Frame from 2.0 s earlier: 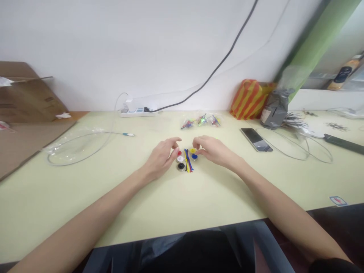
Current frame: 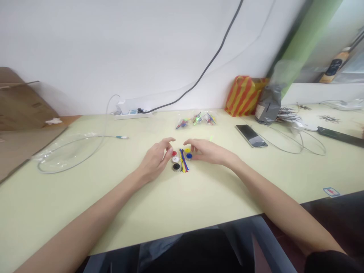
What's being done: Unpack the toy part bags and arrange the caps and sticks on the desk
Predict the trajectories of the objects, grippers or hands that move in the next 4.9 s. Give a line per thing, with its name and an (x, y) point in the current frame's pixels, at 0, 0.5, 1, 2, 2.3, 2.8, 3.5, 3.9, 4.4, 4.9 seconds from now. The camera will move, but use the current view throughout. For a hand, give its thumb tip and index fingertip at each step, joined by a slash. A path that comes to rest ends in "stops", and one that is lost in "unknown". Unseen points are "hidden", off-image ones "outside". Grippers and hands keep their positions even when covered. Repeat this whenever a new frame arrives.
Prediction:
green round cap: hidden (209, 143) (204, 152) (178, 154) (179, 158) (180, 166) (177, 162) (175, 161) stops
green stick: (212, 140) (205, 147) (198, 154) (180, 147) (182, 148) (182, 153) (205, 153) (207, 150) (207, 145) (195, 150)
left hand: (172, 149)/(175, 141) (172, 150)/(176, 142) (172, 150)/(176, 142) (181, 158)/(180, 153) (183, 162)/(179, 160) (182, 168)/(182, 171) (180, 163)/(175, 166) (179, 161)/(173, 166) stops
right hand: (193, 157)/(184, 146) (219, 142)/(207, 140) (211, 149)/(202, 149) (178, 155)/(182, 154) (179, 155)/(182, 157) (178, 160)/(185, 162) (201, 142)/(202, 141) (208, 144)/(206, 146) (212, 143)/(208, 145) (196, 140)/(196, 143)

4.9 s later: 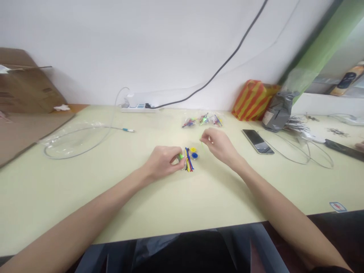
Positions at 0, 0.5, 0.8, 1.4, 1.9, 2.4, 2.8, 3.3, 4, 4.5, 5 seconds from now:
green round cap: (181, 157) (179, 156) (180, 156) (183, 153) (184, 150) (204, 172) (202, 170) (197, 162) stops
green stick: (200, 150) (186, 154) (186, 156) (188, 160) stops
empty clear plastic bag: hidden hidden hidden hidden hidden hidden hidden hidden hidden (156, 119) (163, 134)
left hand: (183, 158)/(178, 162) (183, 156)/(179, 160) (183, 156)/(179, 159) (185, 155)/(181, 153) (187, 158)/(182, 149) (176, 149)/(182, 139) (175, 149)/(181, 138) (174, 148)/(180, 138) (167, 144)/(174, 134) (159, 131)/(160, 123) (159, 140)/(153, 138)
right hand: (202, 140)/(203, 143) (187, 153)/(188, 158) (186, 154)/(188, 157) (189, 146)/(189, 150) (189, 149)/(189, 151) (206, 170)/(205, 173) (206, 170)/(204, 173) (198, 167)/(188, 142) (200, 170)/(188, 141) (196, 142)/(194, 139) (193, 145)/(190, 140)

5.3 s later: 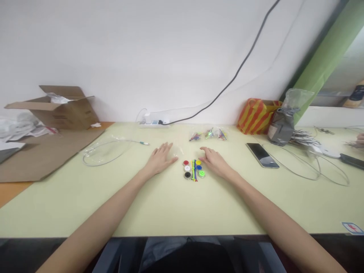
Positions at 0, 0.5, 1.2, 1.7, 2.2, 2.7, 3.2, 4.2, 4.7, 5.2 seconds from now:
empty clear plastic bag: (173, 151) (170, 150) (162, 142) (162, 142) (162, 142) hidden hidden hidden hidden hidden
clear toy parts bag: (195, 136) (195, 136) (195, 136) (192, 136) (203, 152) (217, 142) (213, 147) (175, 115) (161, 136) (161, 144)
left hand: (177, 157)/(172, 144) (173, 156)/(172, 148) (174, 156)/(171, 148) (171, 153)/(167, 144) (168, 153)/(166, 145) (168, 153)/(166, 147) (168, 152)/(165, 146) (160, 136)/(179, 136) (163, 137)/(169, 133) (163, 143)/(158, 135)
right hand: (200, 157)/(200, 151) (199, 159)/(198, 156) (204, 156)/(201, 152) (198, 141)/(188, 136) (206, 157)/(199, 153) (220, 139)/(218, 138) (219, 141)/(220, 142) (189, 133)/(173, 118) (178, 148)/(180, 134) (204, 146)/(201, 135)

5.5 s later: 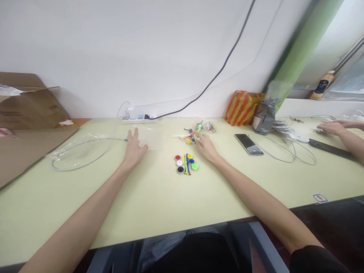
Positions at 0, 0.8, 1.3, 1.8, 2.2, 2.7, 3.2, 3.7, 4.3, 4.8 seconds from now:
blue round cap: hidden (196, 144) (192, 145) (190, 148) (191, 150) (191, 149) (190, 149) (194, 142) (194, 136) (182, 146)
blue stick: hidden (198, 148) (193, 148) (188, 151) (189, 153) (189, 152) (189, 151) (192, 144) (193, 138) (181, 150)
left hand: (148, 145)/(138, 127) (152, 146)/(158, 143) (157, 146)/(164, 146) (166, 150)/(175, 142) (163, 150)/(171, 152) (176, 156)/(183, 159) (177, 154)/(184, 152) (176, 153)/(184, 151) (177, 151)/(182, 143) (178, 151)/(180, 143)
right hand: (199, 141)/(194, 133) (199, 141)/(197, 143) (195, 142)/(192, 142) (196, 149)/(190, 149) (196, 146)/(191, 149) (195, 151)/(188, 156) (195, 148)/(191, 150) (198, 144)/(194, 142) (197, 135)/(195, 135) (185, 144)/(183, 145)

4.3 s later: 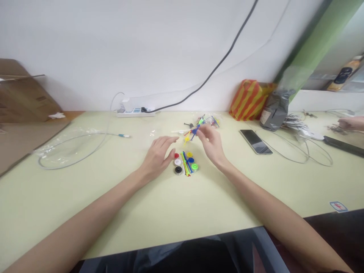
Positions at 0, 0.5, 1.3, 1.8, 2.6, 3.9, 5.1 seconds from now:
blue round cap: (195, 132) (180, 145) (177, 148) (178, 150) (183, 156) (184, 142) (197, 153)
blue stick: (193, 135) (178, 149) (173, 145) (174, 144) (182, 149) (195, 134) (200, 147)
left hand: (174, 149)/(181, 140) (175, 149)/(178, 141) (178, 152)/(181, 147) (179, 152)/(177, 150) (183, 160)/(184, 156) (179, 156)/(177, 141) (172, 149)/(177, 140)
right hand: (197, 131)/(196, 131) (182, 142)/(180, 143) (180, 145)/(181, 140) (179, 150)/(179, 150) (180, 152)/(185, 154) (185, 142)/(186, 145) (197, 154)/(198, 154)

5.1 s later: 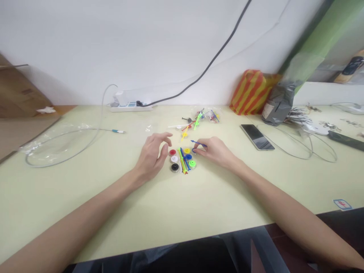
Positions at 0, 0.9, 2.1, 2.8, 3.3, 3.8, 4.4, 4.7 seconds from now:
blue stick: (198, 143) (208, 151) (205, 152) (208, 156) (207, 155) (205, 157) stops
right hand: (195, 150)/(196, 151) (205, 147)/(208, 152) (208, 153)/(209, 152) (209, 154)/(211, 154) (208, 151)/(207, 153) (205, 156)/(202, 157) stops

